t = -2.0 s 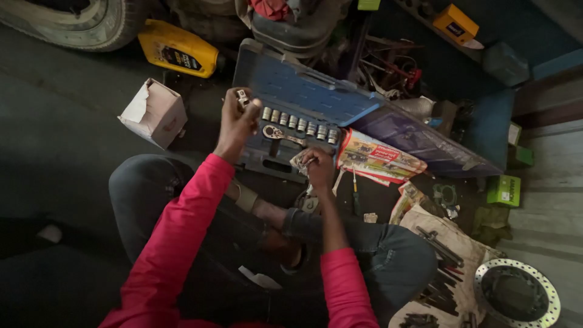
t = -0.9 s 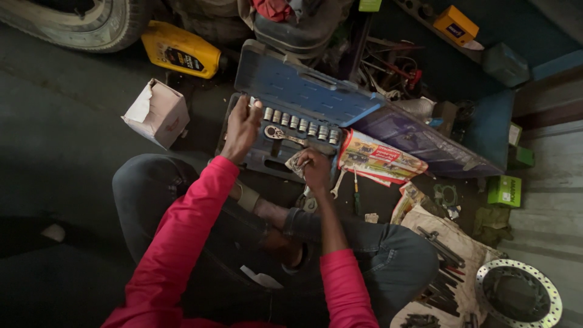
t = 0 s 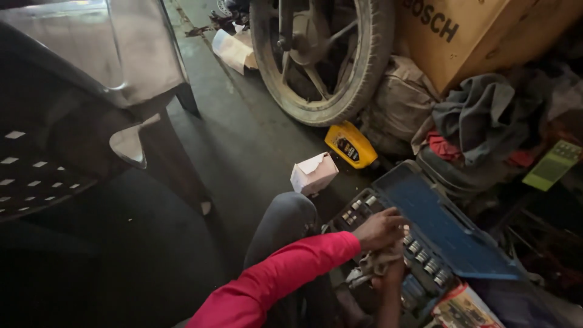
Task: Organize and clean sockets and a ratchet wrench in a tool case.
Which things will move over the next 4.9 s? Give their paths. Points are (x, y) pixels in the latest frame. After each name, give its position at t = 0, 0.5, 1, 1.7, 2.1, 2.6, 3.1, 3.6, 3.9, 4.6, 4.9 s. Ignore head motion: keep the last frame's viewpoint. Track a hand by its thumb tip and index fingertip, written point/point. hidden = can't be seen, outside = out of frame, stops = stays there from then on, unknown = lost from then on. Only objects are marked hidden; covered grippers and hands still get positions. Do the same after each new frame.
dirty cleaning rag: (381, 261) (389, 261) (372, 272) (367, 282) (367, 279) (365, 278) (364, 278) stops
chrome universal joint socket: (398, 226) (403, 238) hidden hidden (368, 221) (366, 216) (367, 207) (368, 223) (363, 230) stops
left hand: (403, 233)/(410, 225) (395, 239)/(398, 233) (386, 226)/(381, 219) (373, 222)/(373, 211) (366, 225)/(368, 215) (362, 221)/(361, 215) (365, 214)/(363, 210) (364, 224)/(366, 219) (373, 224)/(365, 224) (362, 219)/(370, 220) (360, 220)/(374, 218)
right hand: (399, 239)/(384, 234) (411, 245)/(401, 242) (382, 259)/(382, 258) (381, 268)/(381, 272) (380, 267)/(380, 270) (379, 264)/(379, 267) (377, 265)/(377, 268) (376, 264)/(376, 267) stops

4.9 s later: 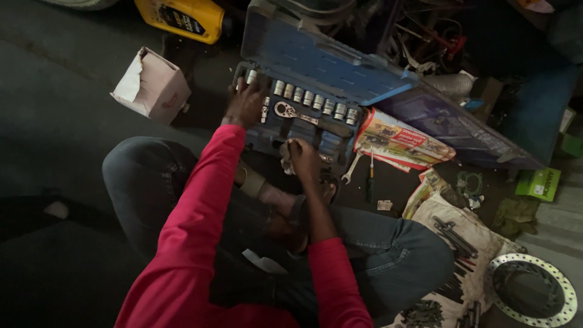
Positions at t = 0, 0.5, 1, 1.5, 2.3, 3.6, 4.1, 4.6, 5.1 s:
dirty cleaning rag: (286, 159) (287, 157) (287, 157) (288, 157) (286, 158) (289, 156) (295, 147) (324, 135) (290, 138)
chrome socket: (279, 87) (279, 87) (279, 87) (279, 87) (279, 87) hidden (320, 78) (278, 106) (284, 114)
left hand: (256, 102)/(270, 89) (261, 83)/(263, 76) (261, 108)/(264, 107) (261, 113)/(261, 115) (268, 115)/(270, 98) (276, 84)/(278, 73) (322, 87)/(313, 75) (268, 103)/(271, 112) (281, 115)/(286, 118)
right hand: (290, 141)/(293, 138) (290, 140)/(290, 140) (290, 139)/(294, 139) (289, 140)/(292, 139) (290, 140)/(292, 139) (291, 140)/(292, 141) (324, 128)/(327, 127) (333, 122)/(341, 129) (289, 142)/(297, 127)

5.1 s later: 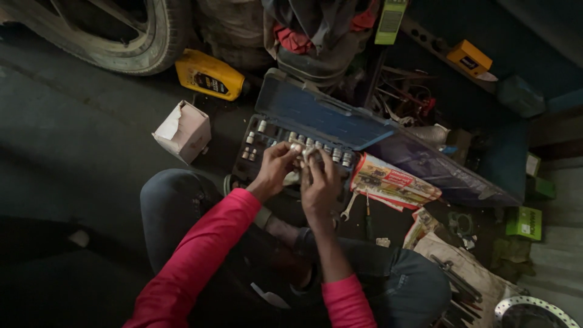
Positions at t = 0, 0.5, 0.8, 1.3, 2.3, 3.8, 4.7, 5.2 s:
dirty cleaning rag: (305, 162) (306, 168) (304, 162) (314, 160) (302, 179) (290, 181) (308, 171) (343, 142)
chrome socket: (296, 149) (299, 157) (303, 156) (307, 163) (308, 163) hidden hidden hidden
chrome socket: (302, 139) (302, 139) (302, 139) (302, 139) (302, 139) (302, 139) (320, 121) (325, 144)
left hand: (297, 146)/(300, 149) (303, 154)/(297, 148) (301, 171)/(296, 138) (310, 171)/(309, 155) (299, 170)/(307, 159) (279, 129)/(285, 124) (321, 130)/(317, 116) (329, 150)/(332, 142)
right hand: (304, 166)/(311, 153) (325, 158)/(322, 157) (302, 165)/(303, 159) (321, 158)/(325, 159) (308, 162)/(312, 163) (289, 194)/(293, 184) (338, 165)/(337, 162) (336, 154)/(343, 136)

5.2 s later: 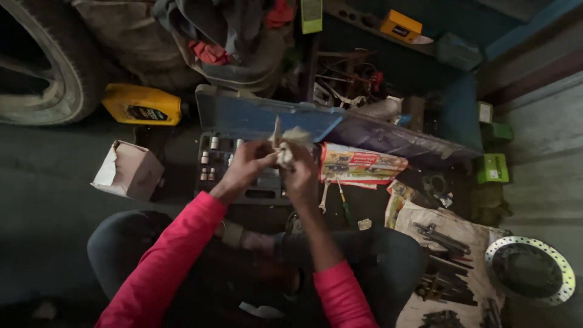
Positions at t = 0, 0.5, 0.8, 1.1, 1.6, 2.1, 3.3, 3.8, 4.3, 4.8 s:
dirty cleaning rag: (290, 146) (271, 161) (266, 185) (270, 187) (268, 173) (272, 184) (276, 181) (275, 172) (279, 202) (281, 210)
chrome socket: (273, 153) (255, 158) (260, 163) (254, 162) (253, 165) hidden hidden (258, 165) (245, 153) (241, 144)
left hand: (278, 158)/(280, 148) (256, 157)/(259, 159) (257, 160)/(262, 165) (255, 157)/(257, 161) (262, 169)/(253, 154) (263, 174)/(263, 160) (264, 176)/(261, 167) (256, 161)/(257, 159) (249, 154)/(244, 148) (245, 150)/(236, 133)
right hand: (288, 159)/(287, 140) (272, 169)/(275, 156) (265, 162)/(275, 157) (285, 162)/(293, 156) (262, 168)/(268, 159) (267, 174)/(270, 178) (268, 181)/(273, 160) (283, 160)/(281, 154) (264, 184)/(274, 175) (268, 200)/(275, 192)

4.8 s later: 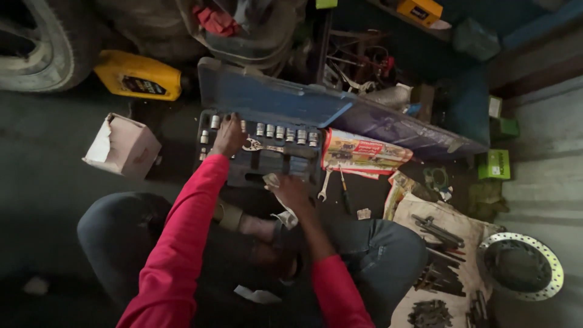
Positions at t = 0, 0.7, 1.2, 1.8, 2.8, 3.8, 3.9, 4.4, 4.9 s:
dirty cleaning rag: (279, 198) (275, 194) (270, 187) (271, 175) (266, 164) (275, 180) (267, 182) (284, 155) (270, 177)
chrome socket: (261, 129) (261, 129) (261, 129) (263, 124) (255, 152) (262, 153) (256, 148) (260, 153) hidden
left hand: (246, 132)/(238, 113) (251, 134)/(252, 125) (255, 133)/(258, 123) (265, 133)/(255, 115) (255, 153)/(259, 148) (267, 155)/(262, 146) (257, 149)/(256, 142) (266, 159)/(262, 146) (264, 161)/(264, 150)
right hand: (267, 187)/(274, 178) (262, 188)/(271, 175) (261, 189)/(269, 177) (288, 160)/(285, 158) (266, 175)/(274, 155) (277, 157)/(285, 153) (280, 158)/(292, 151) (280, 151)/(286, 147) (265, 160)/(270, 154)

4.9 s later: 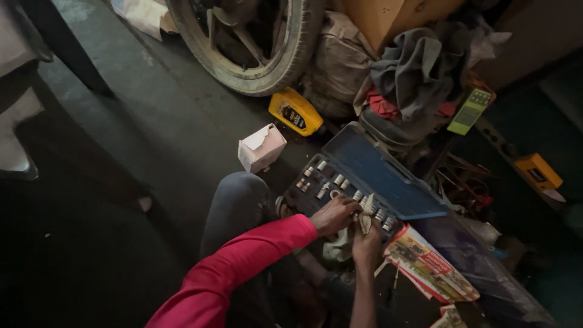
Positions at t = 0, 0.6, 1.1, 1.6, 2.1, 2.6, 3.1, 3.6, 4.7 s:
dirty cleaning rag: (351, 234) (353, 233) (369, 232) (369, 284) (410, 306) (392, 208) (329, 236) (335, 251) (335, 249)
chrome socket: hidden hidden (349, 203) (336, 192) (343, 190) (362, 200) (358, 193) (350, 190) hidden
left hand: (355, 219)/(360, 210) (353, 226)/(362, 213) (355, 215)/(355, 203) (345, 199)/(341, 187) (345, 197)/(343, 182) (361, 209)/(362, 192) (361, 192)/(360, 185) (351, 198)/(352, 185) (351, 203)/(355, 199)
right hand: (356, 219)/(360, 217) (360, 221)/(366, 216) (401, 227)/(400, 225) (369, 291)/(373, 282) (371, 284)/(375, 287) (389, 212)/(384, 201) (338, 227)/(340, 235) (331, 248)/(336, 251) (330, 249)/(335, 249)

